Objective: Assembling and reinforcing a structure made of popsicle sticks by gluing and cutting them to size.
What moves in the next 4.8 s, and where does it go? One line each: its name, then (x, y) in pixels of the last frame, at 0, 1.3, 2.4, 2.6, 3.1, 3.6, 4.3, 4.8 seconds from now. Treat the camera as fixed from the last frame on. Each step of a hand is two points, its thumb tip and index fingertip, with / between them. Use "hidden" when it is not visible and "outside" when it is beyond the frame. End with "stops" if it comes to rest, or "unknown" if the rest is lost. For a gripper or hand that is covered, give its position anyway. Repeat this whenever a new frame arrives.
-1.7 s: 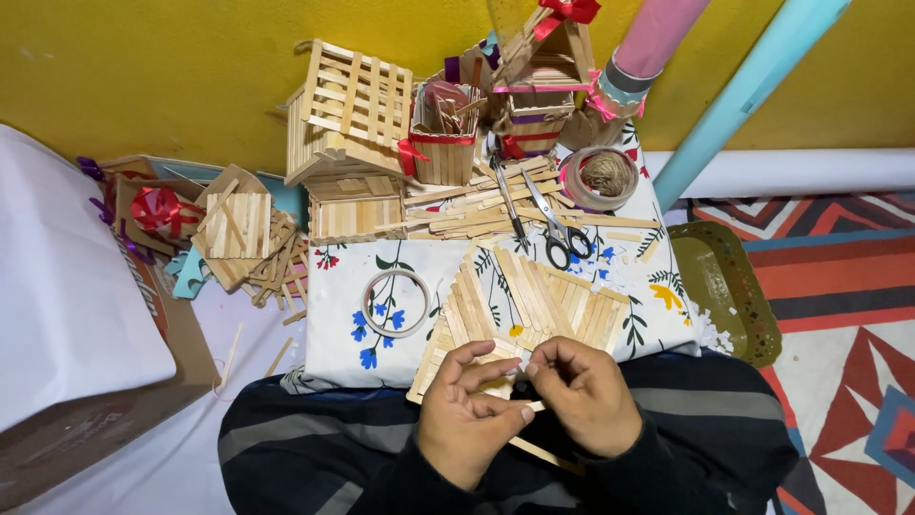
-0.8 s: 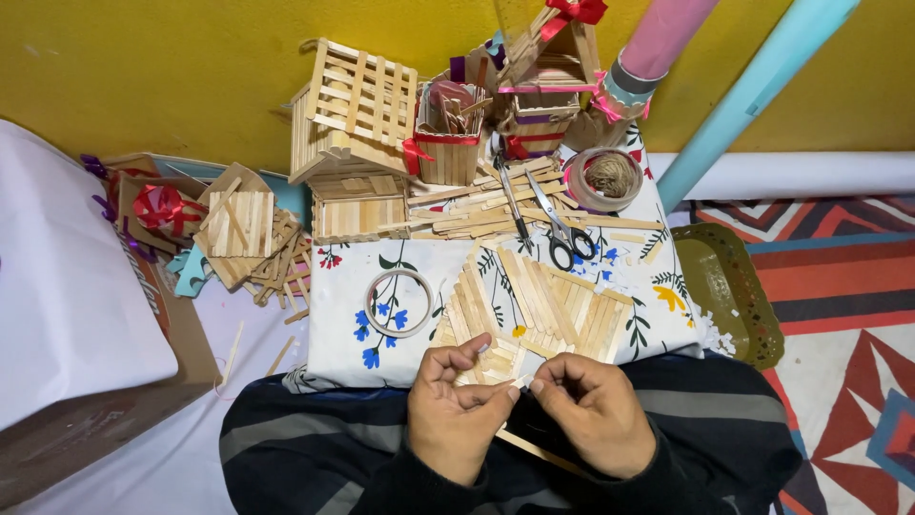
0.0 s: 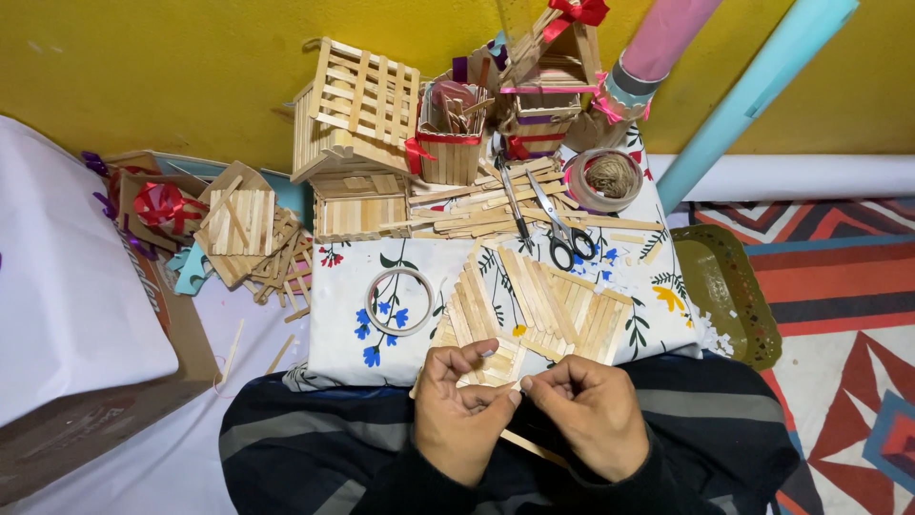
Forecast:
small piece of white tape: (518, 385) (556, 441) (523, 391) (518, 383) (547, 362) (527, 376) (527, 382) hidden
left hand: (509, 399)/(467, 370) (529, 442)/(497, 397) (513, 406)/(481, 372) (505, 389)/(475, 373) (509, 374)/(509, 361) (527, 393)/(524, 375) (523, 400)/(524, 385) (523, 402)/(526, 390)
right hand: (530, 389)/(536, 401) (527, 375)/(518, 376) (524, 406)/(530, 387) (531, 396)/(540, 368) (552, 383)/(548, 375) (537, 381)/(531, 392) (536, 388)/(532, 399) (535, 392)/(537, 400)

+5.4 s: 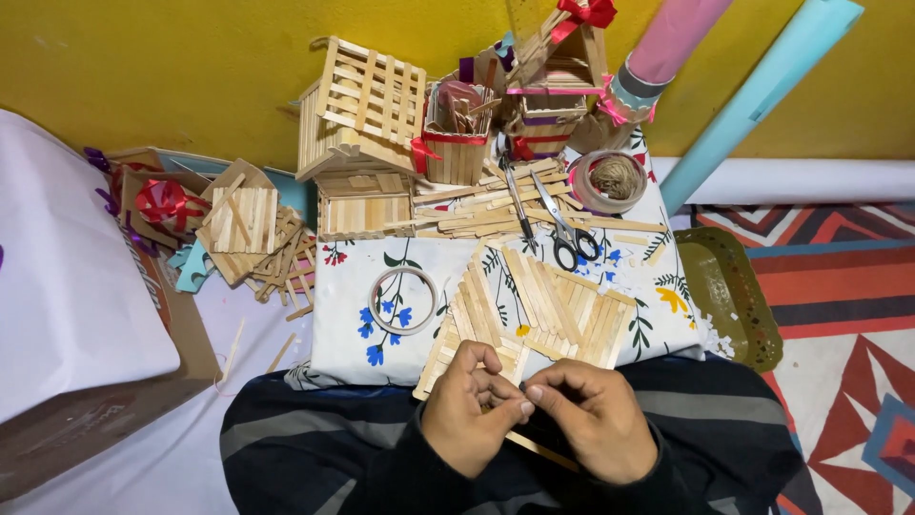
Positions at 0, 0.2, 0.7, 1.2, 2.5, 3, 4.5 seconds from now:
short popsicle stick piece: hidden (524, 380) (541, 372) (531, 373) hidden (556, 414) (536, 378)
small piece of white tape: hidden hidden (544, 371) (531, 372) hidden (557, 414) (528, 375)
left hand: (522, 406)/(501, 369) (529, 390)/(518, 374) (545, 380)/(534, 366) (542, 376)/(519, 386) (523, 379)/(525, 403) (537, 400)/(538, 439) (537, 387)/(534, 368)
right hand: (533, 395)/(524, 400) (533, 361)/(531, 378) (563, 355)/(549, 379) (556, 368)/(542, 373) (558, 399)/(545, 339) (548, 415)/(549, 410) (556, 386)/(551, 387)

